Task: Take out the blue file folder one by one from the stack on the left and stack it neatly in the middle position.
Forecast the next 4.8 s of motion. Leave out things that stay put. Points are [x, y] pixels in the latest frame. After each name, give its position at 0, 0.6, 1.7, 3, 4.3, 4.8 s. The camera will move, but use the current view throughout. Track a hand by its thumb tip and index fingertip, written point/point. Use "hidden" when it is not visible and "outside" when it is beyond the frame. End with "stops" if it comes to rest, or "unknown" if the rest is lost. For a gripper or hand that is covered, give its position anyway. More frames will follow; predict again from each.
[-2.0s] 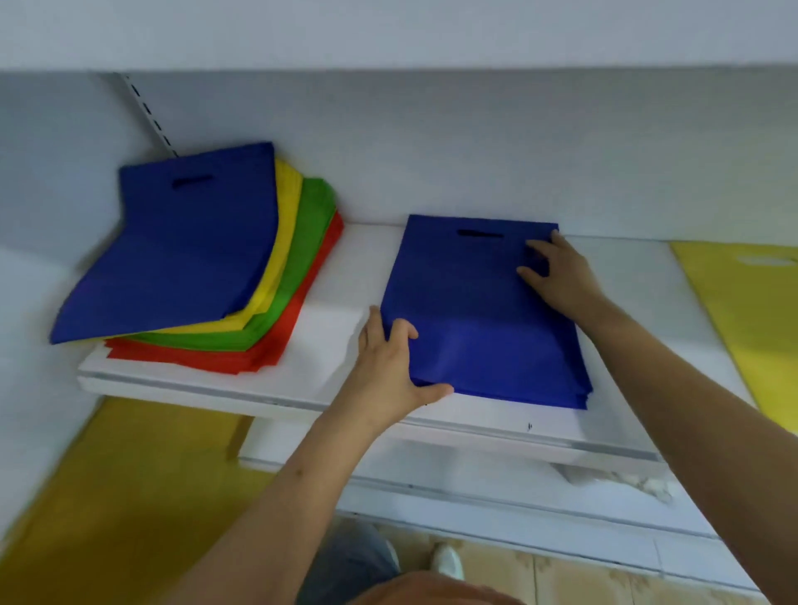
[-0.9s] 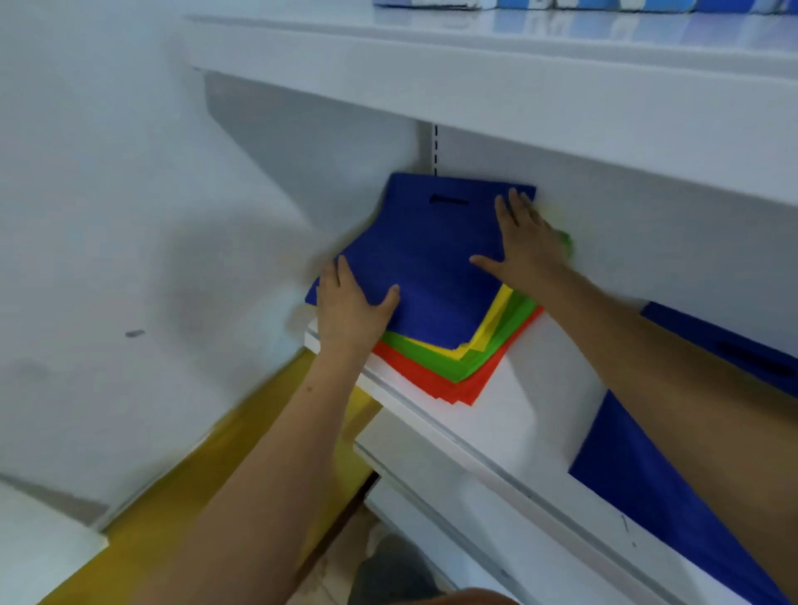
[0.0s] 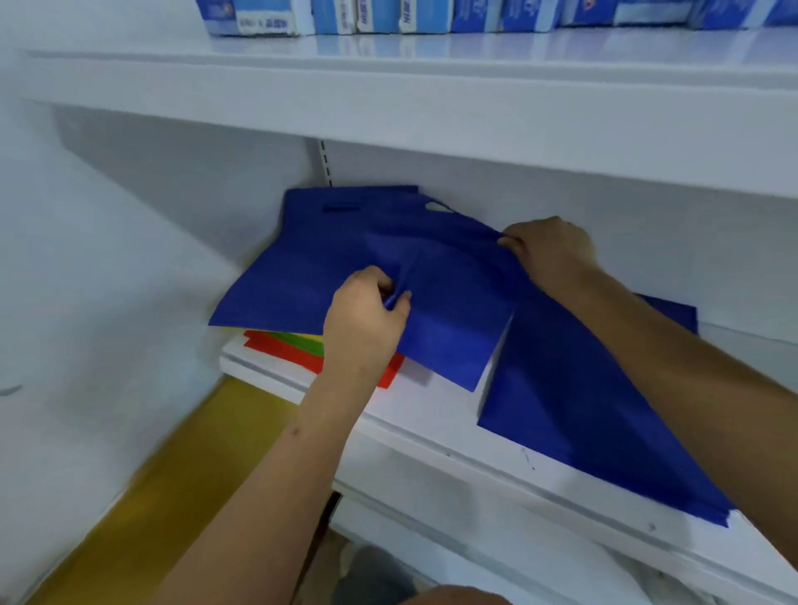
blue fabric file bag: [439, 287] [657, 410] [610, 402] [610, 402] hidden hidden
blue fabric file bag: [312, 262] [312, 262] [312, 262] [488, 296] [606, 389] [602, 387]
left hand: [404, 289]/[388, 294] [569, 459]/[537, 358] [410, 306]/[392, 268] [442, 304]/[426, 313] [544, 444]/[569, 411] [547, 457]/[561, 403]
right hand: [506, 232]/[510, 254] [662, 357]/[682, 324] [444, 268]/[462, 229] [543, 252]/[536, 262] [619, 310]/[629, 281] [596, 305]/[609, 293]

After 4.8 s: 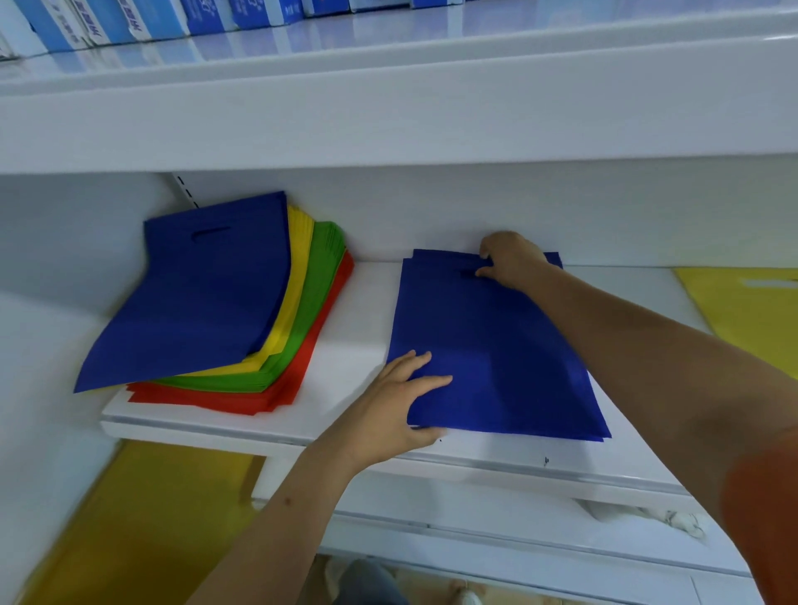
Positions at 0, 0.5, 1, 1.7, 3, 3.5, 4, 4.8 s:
blue fabric file bag: [203, 293] [203, 293] [203, 293] [200, 303] [492, 335] [499, 342] stops
blue fabric file bag: hidden hidden hidden [202, 289] [202, 289] [202, 289] [212, 287] [330, 280]
left hand: [446, 426]/[451, 371] [441, 409]/[432, 344] [226, 305]/[215, 286] [164, 339]/[160, 321] [460, 415]/[435, 337] [232, 311]/[211, 287] [165, 335]/[117, 331] [262, 287]/[258, 293]
right hand: [475, 271]/[486, 257] [492, 264]/[489, 249] [305, 242]/[310, 202] [249, 259]/[257, 264] [519, 288]/[539, 260] [325, 263]/[339, 214] [253, 262]/[265, 216] [381, 229]/[373, 231]

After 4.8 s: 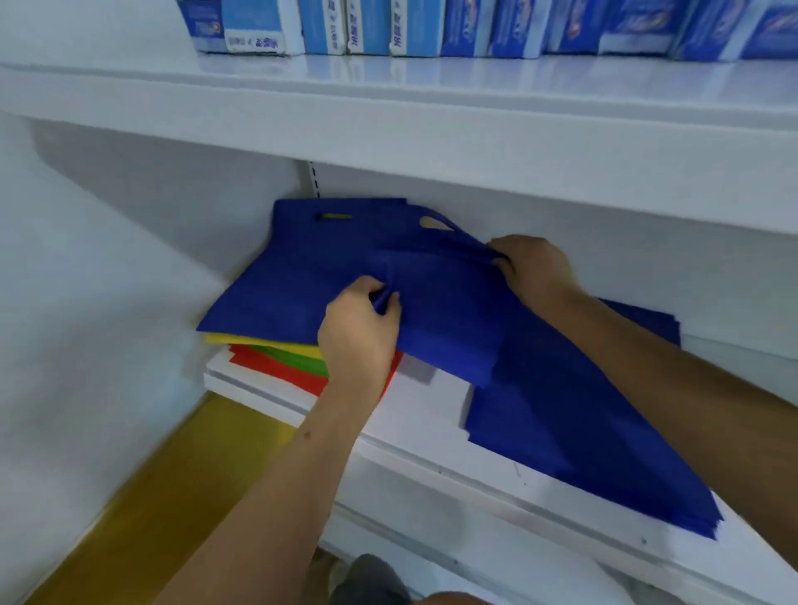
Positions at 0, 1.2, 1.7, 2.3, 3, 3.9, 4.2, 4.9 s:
blue fabric file bag: [439, 293] [583, 393] [583, 393] [583, 393] [583, 393] hidden hidden hidden
blue fabric file bag: [305, 272] [305, 272] [305, 272] [304, 283] [534, 326] [582, 389] [597, 406] [597, 406]
blue fabric file bag: hidden hidden hidden [328, 251] [328, 251] [328, 251] [328, 251] [310, 274]
left hand: [391, 288]/[383, 293] [556, 439]/[526, 339] [290, 301]/[243, 279] [275, 309]/[267, 299] [519, 350]/[502, 356] [555, 470]/[536, 361] [491, 355]/[465, 301] [279, 315]/[250, 300]
right hand: [504, 256]/[492, 255] [600, 323]/[632, 292] [367, 273]/[379, 216] [366, 268]/[349, 260] [603, 283]/[577, 285] [619, 351]/[669, 310] [533, 300]/[564, 257] [373, 258]/[376, 227]

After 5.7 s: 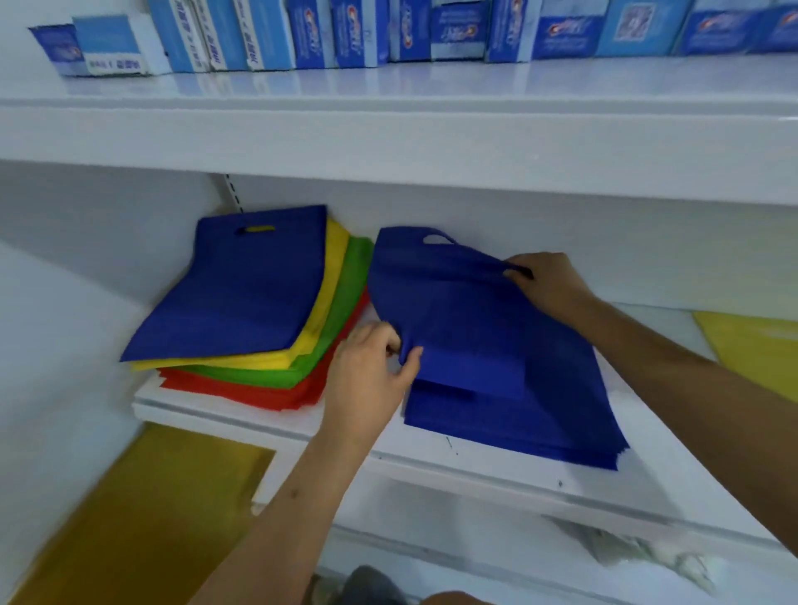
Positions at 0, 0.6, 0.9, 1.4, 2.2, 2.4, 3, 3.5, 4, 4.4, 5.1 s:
blue fabric file bag: [451, 312] [511, 359] [512, 366] [512, 366] [512, 366] [512, 366] hidden hidden hidden hidden hidden
blue fabric file bag: [243, 287] [243, 287] [243, 287] [243, 287] [250, 295] [326, 282] [508, 359] [514, 359] stops
blue fabric file bag: hidden hidden hidden hidden [238, 286] [238, 286] [238, 286] [238, 286] [238, 286] [252, 284] [304, 289]
left hand: [418, 348]/[393, 356] [474, 431]/[460, 367] [464, 418]/[439, 330] [196, 325]/[173, 318] [209, 334]/[206, 355] [282, 318]/[268, 338] [490, 432]/[457, 346] [481, 432]/[468, 343] [380, 327]/[363, 291] [207, 330]/[143, 326] [242, 311]/[236, 320]
right hand: [509, 268]/[500, 276] [569, 328]/[572, 324] [522, 294]/[540, 273] [311, 281]/[319, 234] [318, 261]/[317, 257] [387, 251]/[383, 256] [566, 323]/[570, 295] [591, 339]/[586, 341] [419, 276]/[438, 237] [287, 271]/[302, 224] [344, 250]/[343, 245]

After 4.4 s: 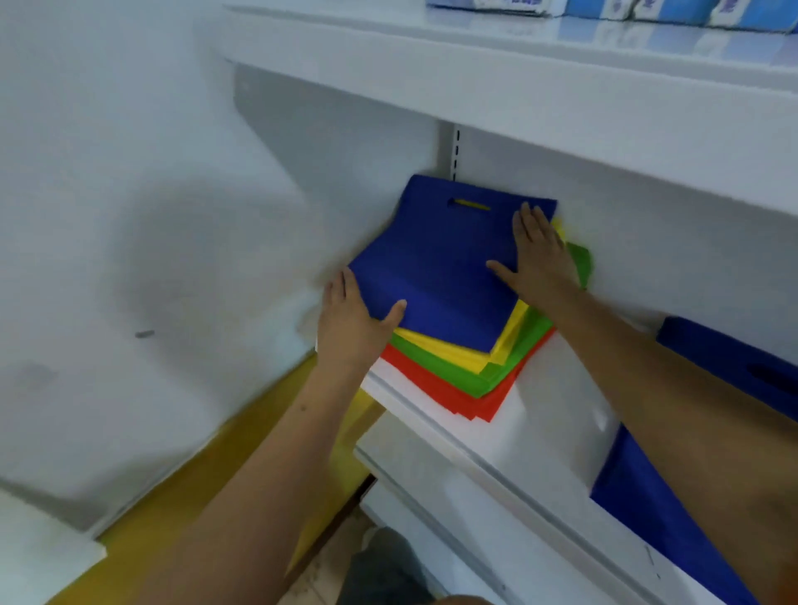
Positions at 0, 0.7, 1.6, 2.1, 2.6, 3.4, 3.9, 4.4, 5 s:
blue fabric file bag: [446, 262] [502, 287] [726, 461] [721, 470] [721, 470] [721, 470] [721, 470] hidden hidden
blue fabric file bag: hidden [420, 254] [420, 254] [420, 254] [443, 260] [494, 286] [707, 408] [721, 459] [719, 468]
left hand: [400, 299]/[344, 272] [454, 299]/[444, 307] [696, 560]/[708, 450] [659, 435]/[647, 368] [393, 301]/[339, 272] [443, 309]/[437, 307] [686, 458]/[679, 416] [733, 561]/[697, 476] [728, 555]/[686, 430]
right hand: [487, 260]/[520, 213] [575, 263]/[571, 255] outside [713, 353]/[774, 321] [496, 263]/[532, 207] [579, 275]/[576, 281] outside outside [772, 408]/outside

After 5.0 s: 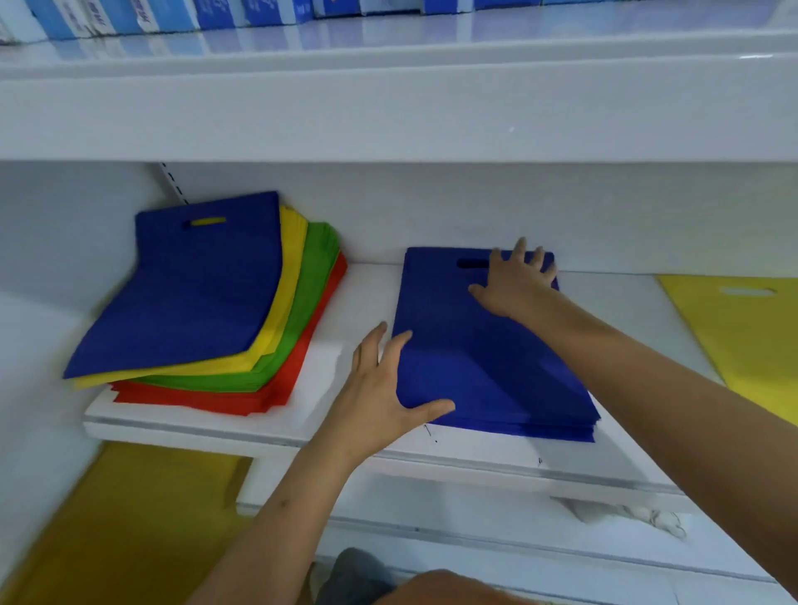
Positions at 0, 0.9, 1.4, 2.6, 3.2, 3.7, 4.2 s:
blue fabric file bag: [196, 287] [214, 300] [299, 296] [483, 330] [493, 341] stops
blue fabric file bag: hidden [170, 288] [170, 288] [170, 288] [170, 288] [171, 299] [252, 281]
left hand: [452, 398]/[412, 328] [149, 340]/[120, 331] [218, 319]/[204, 329] [448, 420]/[424, 342] [152, 329]/[123, 321] [157, 341]/[124, 329] [217, 315]/[202, 331]
right hand: [470, 284]/[498, 244] [259, 265]/[237, 249] [350, 261]/[324, 248] [509, 294]/[527, 276] [260, 273]/[254, 225] [253, 264]/[232, 242] [322, 245]/[307, 237]

